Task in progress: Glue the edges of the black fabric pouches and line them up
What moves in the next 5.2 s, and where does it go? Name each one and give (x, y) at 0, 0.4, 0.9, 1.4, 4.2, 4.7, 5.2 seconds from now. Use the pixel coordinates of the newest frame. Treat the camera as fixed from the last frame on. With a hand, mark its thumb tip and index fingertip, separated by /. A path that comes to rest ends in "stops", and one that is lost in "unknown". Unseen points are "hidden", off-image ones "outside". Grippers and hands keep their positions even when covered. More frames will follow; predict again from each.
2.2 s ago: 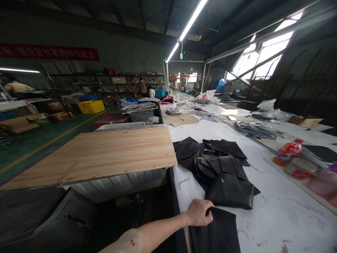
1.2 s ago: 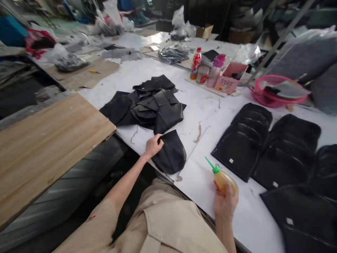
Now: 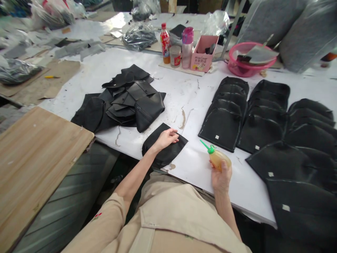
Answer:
black fabric pouch: (166, 146) (167, 145) (168, 147) (169, 139) (172, 146) (172, 146) (172, 152)
left hand: (179, 136)/(179, 132) (154, 162)/(157, 150) (157, 161)/(158, 163) (167, 104)/(168, 105) (181, 138)/(181, 134) stops

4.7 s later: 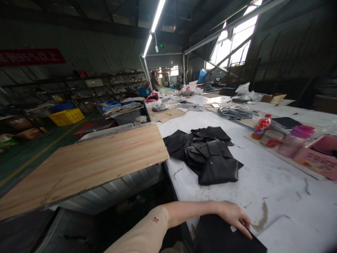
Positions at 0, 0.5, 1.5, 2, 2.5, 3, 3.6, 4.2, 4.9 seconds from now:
black fabric pouch: (226, 240) (226, 250) (225, 245) (224, 246) (225, 246) (225, 246) (225, 248) (225, 245) (225, 244)
left hand: (250, 240)/(245, 232) (253, 247)/(251, 234) outside outside outside outside outside outside outside

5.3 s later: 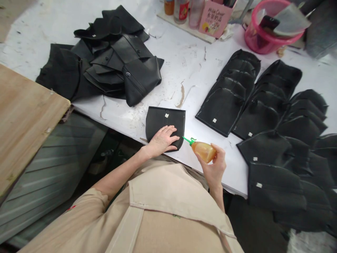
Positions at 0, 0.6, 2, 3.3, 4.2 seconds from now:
glue bottle with green nozzle: (203, 151) (203, 156) (201, 161) (209, 157) (210, 158)
left hand: (175, 147)/(178, 139) (175, 146)/(177, 138) (174, 146)/(178, 139) (186, 135)/(183, 130) (187, 135)/(183, 129)
right hand: (197, 153)/(211, 145) (198, 158)/(210, 150) (198, 164)/(209, 156) (205, 158)/(218, 155) (203, 159)/(218, 156)

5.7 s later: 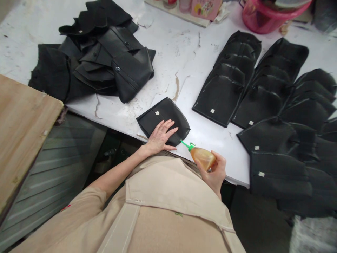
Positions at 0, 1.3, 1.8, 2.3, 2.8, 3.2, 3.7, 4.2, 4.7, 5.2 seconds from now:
black fabric pouch: (164, 124) (165, 122) (165, 121) (166, 121) (167, 122) (167, 123) (168, 123) (170, 123) stops
glue bottle with green nozzle: (202, 157) (196, 159) (193, 155) (204, 157) (212, 158) (204, 160) (200, 160) (203, 161) (205, 160) (201, 158)
left hand: (175, 147)/(178, 128) (169, 145)/(179, 132) (169, 145)/(178, 132) (172, 144)/(179, 130) (174, 142)/(179, 126) (179, 142)/(181, 125) (177, 143)/(181, 127) (176, 140)/(181, 126) (176, 139)/(181, 126) (178, 135)/(181, 123)
right hand: (197, 160)/(211, 153) (190, 162)/(203, 153) (187, 159)/(200, 150) (202, 158)/(212, 152) (209, 159)/(221, 155) (197, 162)/(213, 155) (192, 161)/(209, 155) (195, 161)/(212, 156) (196, 161)/(213, 156) (194, 160)/(210, 154)

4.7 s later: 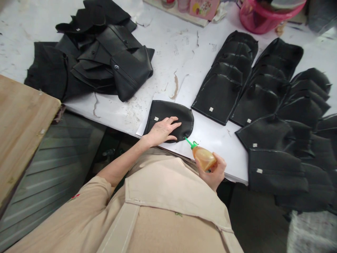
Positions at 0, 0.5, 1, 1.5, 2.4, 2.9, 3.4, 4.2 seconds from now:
glue bottle with green nozzle: (204, 157) (200, 156) (192, 154) (184, 151) (168, 144) (167, 144) (169, 144) (232, 142)
left hand: (175, 137)/(180, 124) (177, 133)/(180, 121) (176, 131)/(180, 121) (154, 121)/(155, 117) (149, 124)/(148, 126) (149, 124)/(147, 126) (148, 123)/(146, 126) (152, 118)/(153, 114)
right hand: (195, 159)/(212, 153) (193, 157)/(209, 152) (184, 157)/(199, 149) (177, 156)/(191, 146) (165, 148)/(173, 136) (164, 148)/(172, 136) (165, 147)/(175, 136) (240, 143)/(231, 136)

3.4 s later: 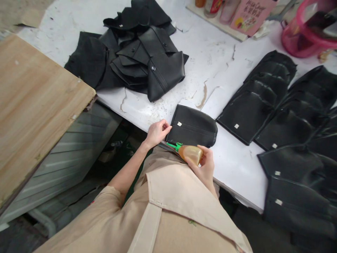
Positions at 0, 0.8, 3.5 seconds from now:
black fabric pouch: (192, 127) (195, 128) (246, 51)
glue bottle with green nozzle: (191, 154) (255, 166) hidden
left hand: (170, 127)/(167, 130) (178, 124)/(178, 120) (242, 56)/(236, 61)
right hand: (187, 157)/(198, 147) (267, 170)/(254, 159) unknown

